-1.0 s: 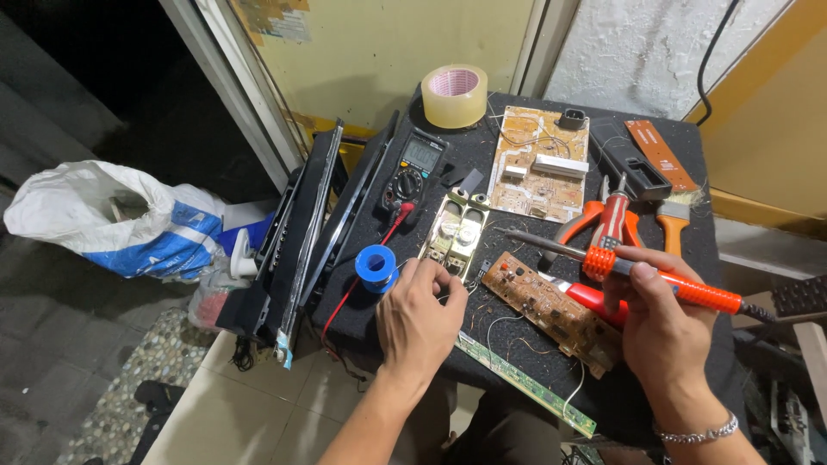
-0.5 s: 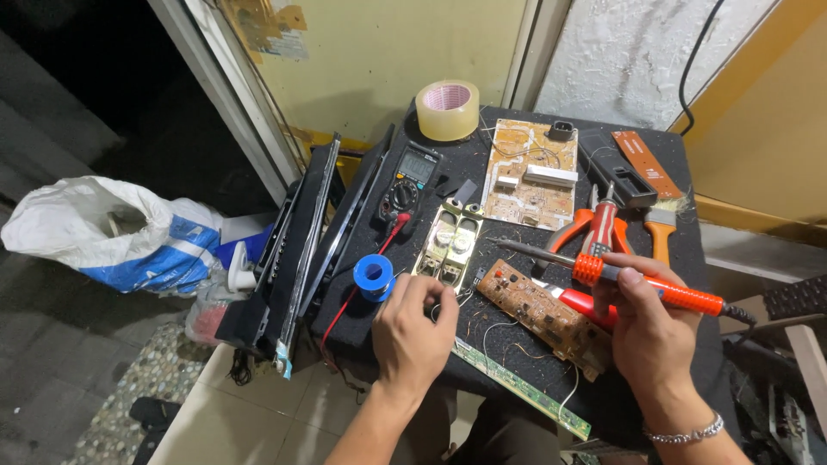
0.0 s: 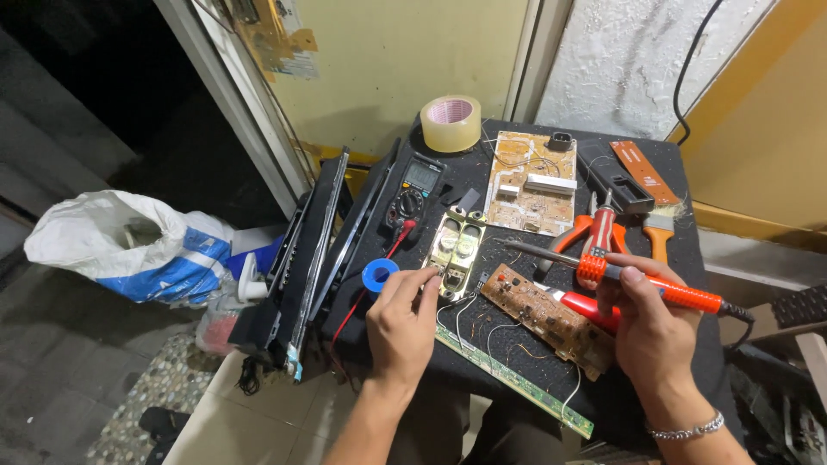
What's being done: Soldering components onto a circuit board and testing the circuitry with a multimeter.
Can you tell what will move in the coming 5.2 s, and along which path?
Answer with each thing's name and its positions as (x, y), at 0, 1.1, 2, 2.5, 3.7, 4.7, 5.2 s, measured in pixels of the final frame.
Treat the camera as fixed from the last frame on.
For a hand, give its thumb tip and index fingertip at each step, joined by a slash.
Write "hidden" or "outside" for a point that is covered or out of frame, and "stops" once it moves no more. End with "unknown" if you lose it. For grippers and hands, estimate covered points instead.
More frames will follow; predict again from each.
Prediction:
orange soldering iron: (624, 276) (591, 283) (563, 300) (562, 302) (560, 308) stops
right hand: (627, 271)/(611, 263) (592, 285)/(580, 270) (559, 300)/(544, 287) (557, 302)/(543, 291) (553, 310)/(539, 293) stops

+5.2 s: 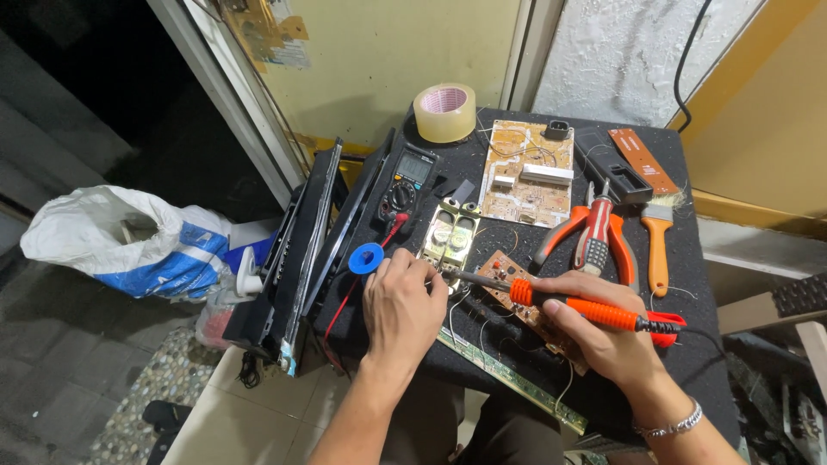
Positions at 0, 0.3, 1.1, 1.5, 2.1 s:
orange soldering iron: (554, 301) (555, 301) (557, 297) (599, 281) (644, 287)
right hand: (549, 302)/(535, 287) (549, 302)/(534, 287) (551, 300)/(538, 286) (600, 283)/(590, 262) (639, 283)/(645, 262)

